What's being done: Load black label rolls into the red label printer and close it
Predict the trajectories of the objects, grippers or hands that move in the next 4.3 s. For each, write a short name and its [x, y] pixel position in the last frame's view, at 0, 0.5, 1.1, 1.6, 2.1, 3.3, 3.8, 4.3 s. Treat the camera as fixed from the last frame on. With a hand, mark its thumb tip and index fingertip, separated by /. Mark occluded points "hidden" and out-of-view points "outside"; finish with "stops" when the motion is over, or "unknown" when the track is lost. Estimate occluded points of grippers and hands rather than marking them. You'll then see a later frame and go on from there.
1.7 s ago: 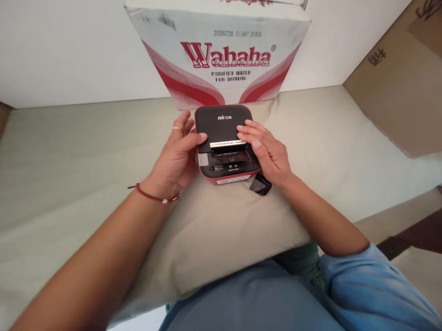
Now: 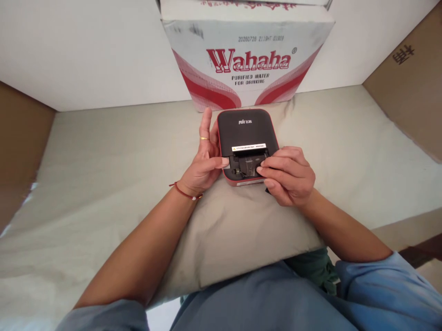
black label roll: [250, 165] [244, 145] [243, 136] [326, 184] [315, 199] stops
black label roll: [280, 184] [280, 184] [280, 184] [280, 184] [280, 184] [262, 158] [251, 146] [238, 149]
left hand: [231, 162]/[214, 106] [231, 163]/[221, 111] [230, 159]/[224, 112] [232, 159]/[231, 114] [231, 158]/[229, 116] [232, 157]/[227, 119] [232, 155]/[227, 118] [229, 151]/[216, 123]
right hand: [263, 180]/[252, 175] [268, 128]/[260, 139] [245, 137]/[245, 129] [329, 159]/[330, 152] [315, 150]/[312, 147] [261, 144]/[250, 135] [252, 140]/[246, 134] [250, 165]/[237, 162]

